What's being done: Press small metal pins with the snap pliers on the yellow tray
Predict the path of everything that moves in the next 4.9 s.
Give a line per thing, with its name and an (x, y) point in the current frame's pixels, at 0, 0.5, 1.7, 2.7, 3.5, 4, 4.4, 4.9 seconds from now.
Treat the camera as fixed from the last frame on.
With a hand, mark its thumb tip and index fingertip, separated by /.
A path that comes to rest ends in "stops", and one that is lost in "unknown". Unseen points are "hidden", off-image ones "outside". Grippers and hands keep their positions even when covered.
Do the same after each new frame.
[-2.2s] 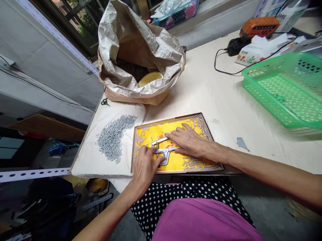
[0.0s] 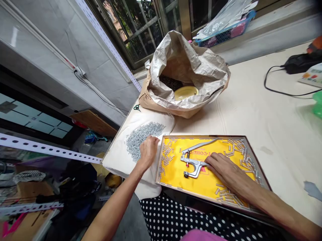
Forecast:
small metal pin: hidden hidden (184, 169) (185, 173) (186, 176) (186, 177) (186, 176) (186, 174)
left hand: (157, 140)/(158, 142) (151, 136)/(152, 137) (189, 168)/(183, 170) (193, 176)/(183, 176) (192, 178)/(182, 181) (191, 178)/(182, 182) (204, 169)/(202, 154) (202, 165)/(200, 157)
right hand: (208, 164)/(207, 168) (207, 164)/(206, 168) (207, 165)/(208, 170) (206, 164)/(206, 169) (204, 169)/(203, 163) (204, 172)/(201, 153) (204, 167)/(202, 156) (202, 164)/(202, 159)

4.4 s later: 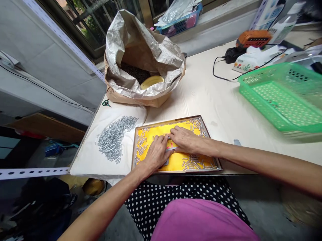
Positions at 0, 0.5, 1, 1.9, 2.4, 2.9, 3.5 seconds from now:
silver snap pliers: (169, 148) (169, 148) (165, 150) (168, 151) (167, 151) (167, 153) (167, 154)
small metal pin: hidden hidden hidden hidden hidden (153, 155) (159, 162)
left hand: (173, 150)/(171, 138) (171, 147)/(170, 141) (159, 157)/(156, 163) (127, 133)/(129, 134) (127, 133)/(130, 136) (153, 153)/(152, 155) (162, 160)/(158, 165)
right hand: (173, 149)/(172, 140) (172, 147)/(171, 142) (173, 148)/(174, 150) (174, 148)/(176, 150) (173, 149)/(176, 149) (175, 148)/(177, 152) (175, 148)/(176, 152)

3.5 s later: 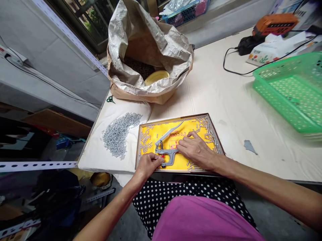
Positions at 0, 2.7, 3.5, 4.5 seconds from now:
silver snap pliers: (171, 153) (168, 150) (171, 135) (169, 150)
left hand: (166, 159)/(162, 163) (147, 151)/(149, 146) (160, 158)/(161, 157) (130, 128)/(133, 130)
right hand: (180, 147)/(180, 151) (177, 154)/(180, 152) (180, 140)/(183, 141) (176, 149)/(181, 152)

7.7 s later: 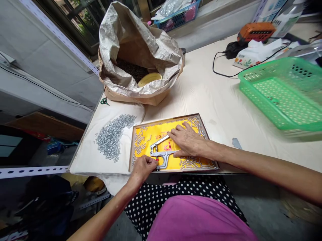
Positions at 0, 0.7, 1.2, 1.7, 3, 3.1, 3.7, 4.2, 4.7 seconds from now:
silver snap pliers: (166, 154) (169, 144) (163, 146) (164, 149) stops
left hand: (157, 162)/(155, 169) (171, 146)/(169, 141) (152, 142)/(151, 142) (151, 155)/(152, 158) (122, 137)/(126, 139) (122, 136)/(126, 138) (157, 153)/(153, 156) (158, 156)/(154, 157) (160, 158)/(155, 159)
right hand: (173, 155)/(171, 138) (174, 142)/(173, 142) (170, 149)/(172, 145) (170, 146)/(173, 149) (170, 146)/(172, 147) (170, 145)/(172, 147) (171, 145)/(172, 149) (172, 145)/(172, 149) (167, 151)/(169, 149)

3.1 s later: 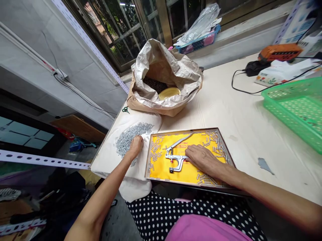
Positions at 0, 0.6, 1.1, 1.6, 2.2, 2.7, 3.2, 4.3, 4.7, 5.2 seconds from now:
left hand: (140, 142)/(143, 144) (174, 162)/(169, 165) (174, 165)/(170, 166) (176, 167)/(171, 168) (174, 168)/(171, 170) (192, 171)/(196, 173) (181, 163)/(179, 166) (176, 166)/(169, 170) (176, 168)/(170, 173) (174, 168)/(168, 173)
right hand: (186, 157)/(189, 158) (188, 156)/(188, 160) (189, 156)/(189, 161) (184, 162)/(186, 160) (185, 150)/(178, 146) (183, 138)/(184, 143) (179, 168)/(174, 163) (192, 161)/(191, 164) (190, 166)/(186, 149) (192, 162)/(184, 147)

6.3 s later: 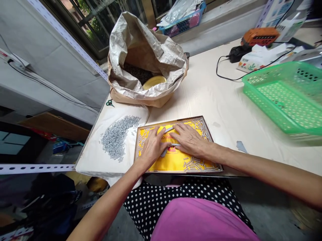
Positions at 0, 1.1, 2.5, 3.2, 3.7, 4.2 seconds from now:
silver snap pliers: (169, 144) (171, 147) (169, 147) (164, 139) stops
left hand: (166, 140)/(165, 131) (140, 140)/(141, 139) (127, 139)/(129, 139) (124, 141)/(123, 144) (121, 144)/(122, 147) (118, 145)/(120, 150)
right hand: (174, 144)/(172, 137) (174, 146)/(178, 148) (172, 148)/(173, 146) (123, 138)/(124, 140) (120, 141)/(121, 143) (114, 143)/(119, 142)

